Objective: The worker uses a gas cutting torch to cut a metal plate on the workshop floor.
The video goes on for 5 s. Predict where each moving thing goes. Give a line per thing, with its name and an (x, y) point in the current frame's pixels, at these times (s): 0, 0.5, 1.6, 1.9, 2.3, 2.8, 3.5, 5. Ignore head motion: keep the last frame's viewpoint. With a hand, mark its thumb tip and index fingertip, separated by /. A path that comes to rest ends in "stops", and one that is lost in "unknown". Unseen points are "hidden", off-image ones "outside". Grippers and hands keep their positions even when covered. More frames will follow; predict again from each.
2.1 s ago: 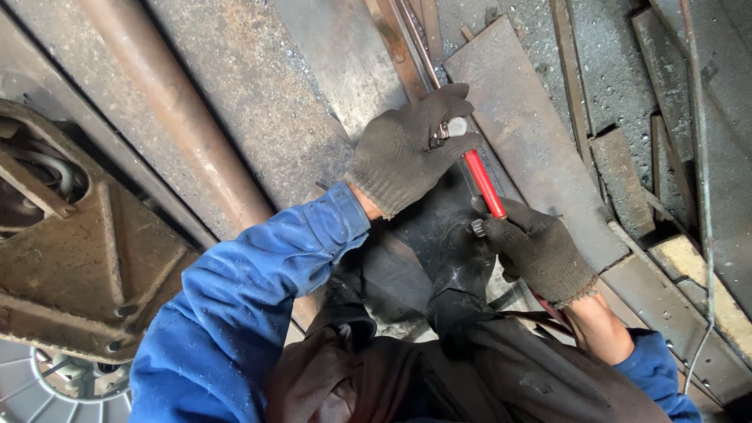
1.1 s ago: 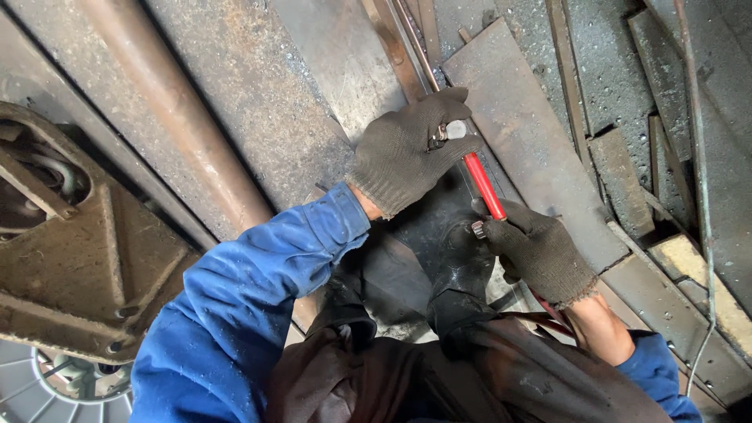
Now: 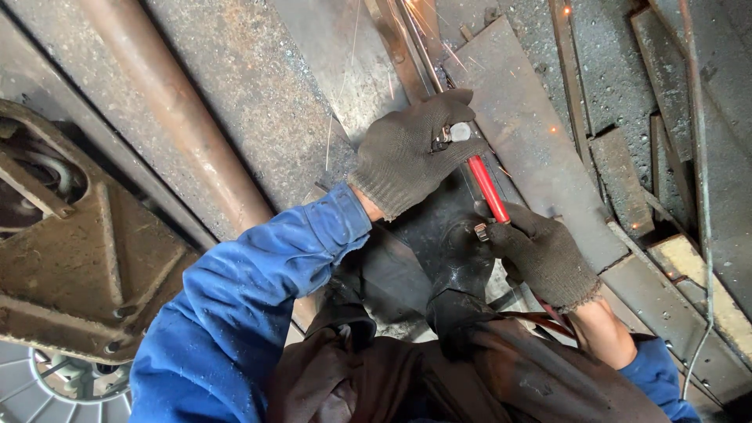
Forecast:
gas cutting torch with red handle: (461, 134) (462, 135) (462, 141) (463, 144) (464, 145) (466, 148) (469, 151) (471, 156)
left hand: (477, 152)/(467, 114) (479, 152)/(466, 118) (482, 155)/(468, 113) (484, 159)/(469, 123) (485, 162)/(471, 116) (486, 165)/(474, 121) (490, 168)/(476, 130) (492, 174)/(474, 136)
right hand: (492, 230)/(481, 212) (489, 234)/(482, 218) (495, 238)/(488, 219) (500, 241)/(489, 220) (502, 243)/(493, 220) (502, 246)/(493, 223) (505, 250)/(494, 226) (510, 253)/(496, 230)

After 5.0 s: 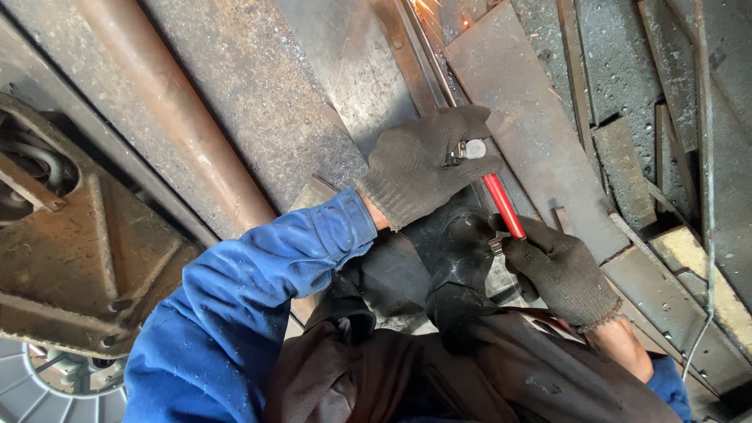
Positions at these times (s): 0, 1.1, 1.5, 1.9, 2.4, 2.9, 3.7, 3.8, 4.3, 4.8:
gas cutting torch with red handle: (475, 150) (476, 156) (476, 157) (477, 161) (477, 162) (478, 163) (480, 168) (480, 168) (481, 171) (482, 175)
left hand: (497, 171)/(479, 131) (496, 173)/(477, 139) (496, 175)/(476, 138) (498, 177)/(479, 137) (501, 181)/(484, 138) (500, 184)/(485, 132) (504, 189)/(486, 131) (502, 191)/(485, 132) (502, 192)/(486, 138) (504, 195)/(489, 143)
right hand: (512, 249)/(498, 226) (512, 256)/(500, 231) (514, 258)/(501, 232) (515, 260)/(504, 232) (516, 261)/(507, 234) (517, 260)/(507, 233) (516, 261)/(512, 240) (518, 261)/(512, 241) (520, 269)/(509, 243) (519, 270)/(512, 248)

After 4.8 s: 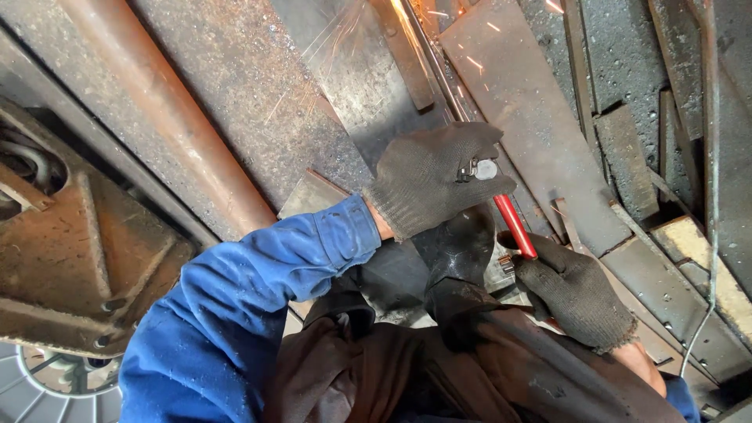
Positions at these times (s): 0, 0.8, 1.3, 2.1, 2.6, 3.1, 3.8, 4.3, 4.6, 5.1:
gas cutting torch with red handle: (485, 170) (487, 175) (488, 176) (488, 181) (489, 186) (490, 189) (492, 193) (493, 197) stops
left hand: (508, 192)/(493, 138) (511, 195)/(497, 141) (511, 195)/(497, 143) (513, 200)/(500, 148) (513, 202)/(501, 153) (512, 205)/(502, 157) (515, 209)/(504, 162) (516, 213)/(501, 172) stops
right hand: (520, 266)/(513, 244) (520, 271)/(512, 250) (521, 271)/(517, 251) (521, 275)/(515, 259) (522, 280)/(516, 264) (525, 285)/(517, 266) (525, 289)/(518, 268) (526, 292)/(524, 272) stops

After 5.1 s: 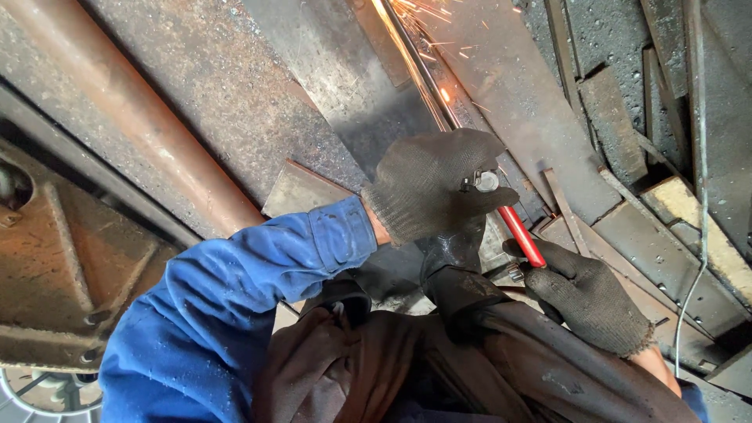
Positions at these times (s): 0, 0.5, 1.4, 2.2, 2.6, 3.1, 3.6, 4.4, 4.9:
gas cutting torch with red handle: (488, 183) (488, 184) (490, 190) (491, 193) (491, 196) (494, 200) (495, 202) (494, 207) (496, 209)
left hand: (512, 198)/(498, 159) (512, 202)/(498, 161) (513, 207)/(503, 165) (514, 212)/(504, 162) (513, 214)/(504, 169) (512, 218)/(507, 167) (516, 219)/(509, 173) (517, 223)/(506, 185) (518, 227)/(509, 180)
right hand: (530, 278)/(522, 251) (531, 280)/(523, 250) (531, 283)/(524, 257) (532, 286)/(528, 258) (531, 290)/(526, 261) (534, 294)/(531, 266) (536, 297)/(533, 269) (537, 301)/(535, 274) (537, 301)/(536, 275)

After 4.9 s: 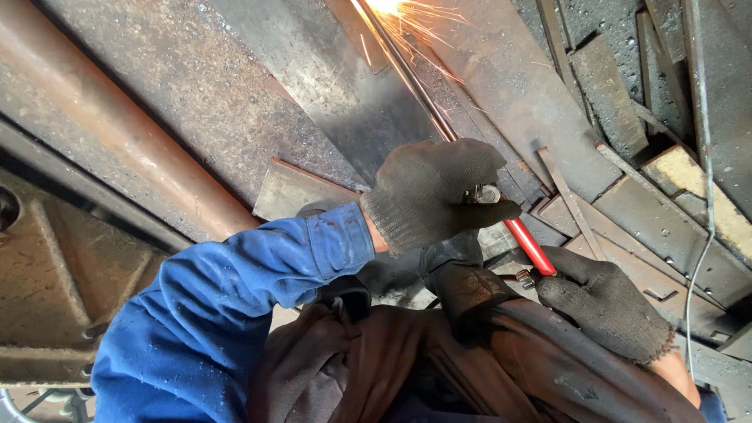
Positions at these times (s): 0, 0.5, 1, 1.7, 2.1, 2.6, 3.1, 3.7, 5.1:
gas cutting torch with red handle: (490, 195) (492, 200) (493, 203) (494, 205) (496, 209) (495, 211) (496, 212) (500, 211) (517, 71)
left hand: (510, 214)/(499, 167) (514, 218)/(497, 176) (514, 223)/(491, 188) (516, 223)/(496, 181) (519, 224)/(491, 192) (518, 229)/(491, 194) (519, 230)/(489, 199) (519, 229)/(494, 195) outside
right hand: (537, 285)/(536, 259) (538, 290)/(535, 263) (539, 292)/(532, 261) (541, 295)/(535, 270) (543, 297)/(533, 266) (543, 299)/(532, 271) (544, 302)/(535, 272) (549, 302)/(540, 270) (517, 190)/(508, 162)

